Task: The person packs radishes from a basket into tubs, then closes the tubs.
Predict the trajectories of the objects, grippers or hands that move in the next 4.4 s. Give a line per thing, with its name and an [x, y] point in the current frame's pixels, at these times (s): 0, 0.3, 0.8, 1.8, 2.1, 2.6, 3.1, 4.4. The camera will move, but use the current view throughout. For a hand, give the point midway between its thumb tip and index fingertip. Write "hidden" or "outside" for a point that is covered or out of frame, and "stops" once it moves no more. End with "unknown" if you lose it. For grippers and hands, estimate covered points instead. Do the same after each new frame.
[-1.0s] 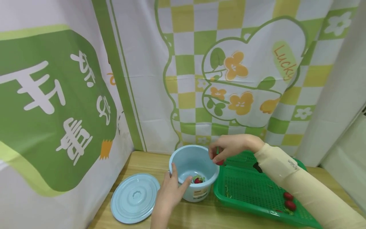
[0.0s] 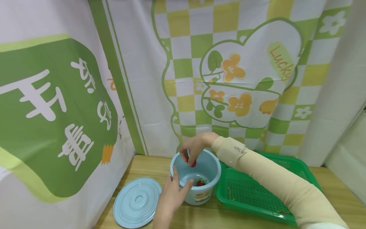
red radish: [193, 163] [194, 166] [190, 170] [208, 181] stops
right hand: [191, 162] [191, 168] [190, 173] [191, 177] [189, 176] [189, 163] [210, 158] [284, 191]

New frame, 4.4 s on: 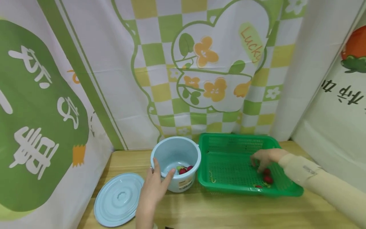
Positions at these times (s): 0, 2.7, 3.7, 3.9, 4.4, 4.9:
red radish: [266, 172] [252, 161] [199, 156] [191, 155] [176, 154] [172, 160]
right hand: [258, 168] [255, 161] [202, 157] [194, 156] [179, 154] [175, 160]

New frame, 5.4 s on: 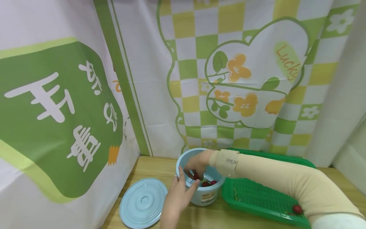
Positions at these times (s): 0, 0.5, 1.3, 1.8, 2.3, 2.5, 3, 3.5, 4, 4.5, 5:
right hand: [199, 178] [200, 180] [192, 174] [201, 167] [249, 167] [278, 182] [300, 202] [299, 208] [299, 209] [298, 212] [296, 213]

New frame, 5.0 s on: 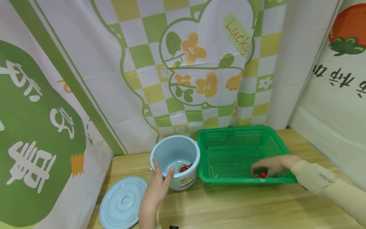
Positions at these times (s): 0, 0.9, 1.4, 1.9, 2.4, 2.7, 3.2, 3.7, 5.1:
pair of red radishes: [262, 174] [255, 175] [251, 168] [240, 157] [220, 148] [206, 145] [183, 148] [174, 160] hidden
right hand: [262, 177] [255, 177] [252, 169] [240, 159] [221, 151] [208, 148] [186, 149] [179, 159] [186, 160]

